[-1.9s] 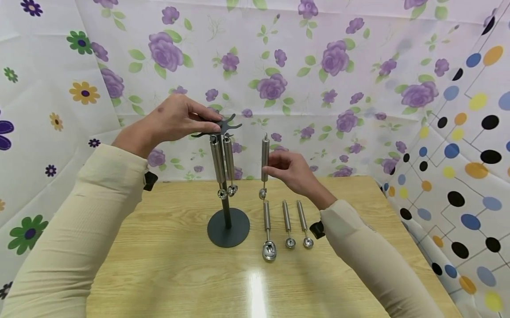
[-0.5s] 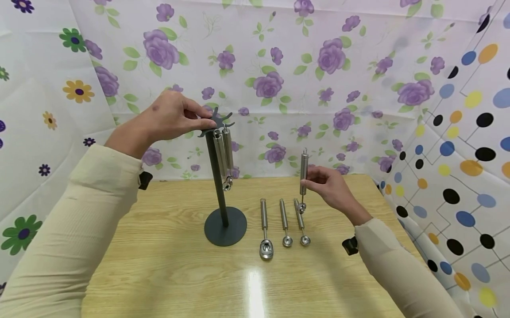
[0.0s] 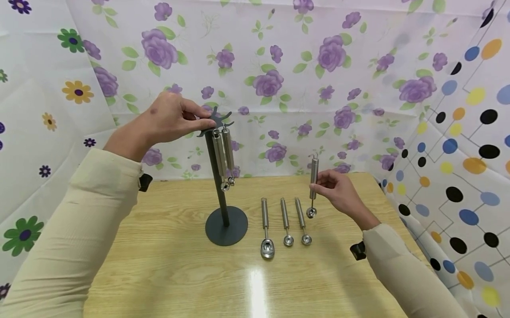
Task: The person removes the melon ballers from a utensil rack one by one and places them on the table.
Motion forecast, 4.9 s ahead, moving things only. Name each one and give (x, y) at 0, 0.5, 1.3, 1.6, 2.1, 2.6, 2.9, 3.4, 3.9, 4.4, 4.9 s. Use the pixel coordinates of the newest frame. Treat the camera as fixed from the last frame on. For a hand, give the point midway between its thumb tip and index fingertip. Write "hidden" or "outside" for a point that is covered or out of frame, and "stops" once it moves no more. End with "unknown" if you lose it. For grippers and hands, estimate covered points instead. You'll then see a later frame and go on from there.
steel melon baller: (313, 185) (317, 191) (320, 203) (320, 206) (321, 213) (317, 215) (316, 217) stops
right hand: (307, 183) (311, 189) (314, 201) (315, 203) (315, 206) (312, 207) (310, 209) (309, 213) stops

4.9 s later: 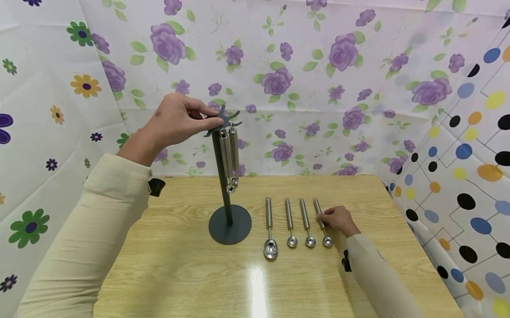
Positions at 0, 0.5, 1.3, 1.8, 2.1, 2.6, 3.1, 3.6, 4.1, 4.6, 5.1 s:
steel melon baller: (234, 155) (234, 155) (234, 155) (234, 155) (234, 155) (234, 155) (235, 156) (240, 157) (251, 154) (271, 165) (296, 179)
right hand: (316, 214) (311, 198) (287, 179) (267, 171) (254, 165) (242, 158) (231, 159) (236, 158) (248, 157) (267, 168) (290, 180)

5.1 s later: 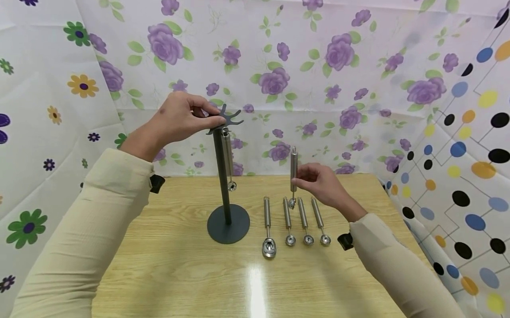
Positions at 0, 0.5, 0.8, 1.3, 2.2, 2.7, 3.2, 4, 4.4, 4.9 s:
steel melon baller: (293, 178) (316, 187) (325, 192) (333, 200) (335, 212) (335, 215) (331, 215) (327, 216) stops
right hand: (288, 179) (309, 187) (319, 192) (327, 199) (331, 209) (331, 211) (328, 212) stops

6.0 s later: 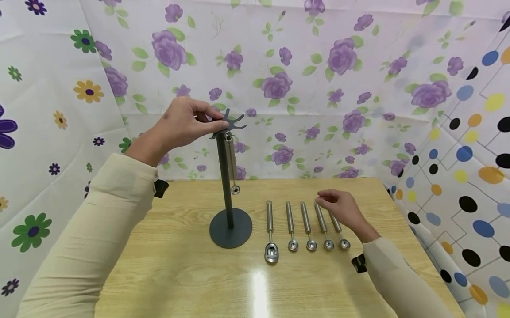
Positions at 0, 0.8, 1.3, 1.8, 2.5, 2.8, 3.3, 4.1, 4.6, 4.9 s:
steel melon baller: (232, 163) (232, 163) (232, 163) (232, 162) (232, 166) (236, 169) (247, 172) (274, 187) (291, 196) (300, 198)
right hand: (312, 196) (274, 186) (251, 177) (230, 170) (227, 173) (229, 176) (241, 179) (267, 192) (284, 200) (292, 202)

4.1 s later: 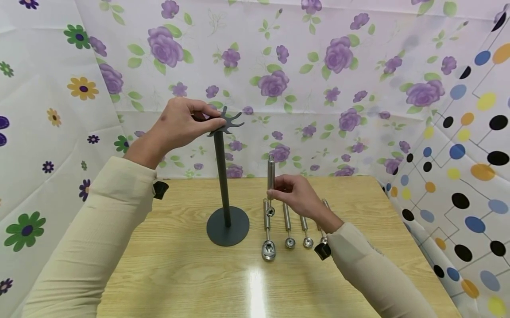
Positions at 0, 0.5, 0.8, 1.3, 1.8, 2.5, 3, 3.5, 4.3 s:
steel melon baller: (271, 185) (288, 194) (297, 196) (316, 201) (333, 205) (352, 213) (354, 217) (350, 220) (345, 221)
right hand: (264, 190) (281, 198) (289, 200) (307, 205) (325, 207) (343, 213) (345, 217) (344, 217) (339, 217)

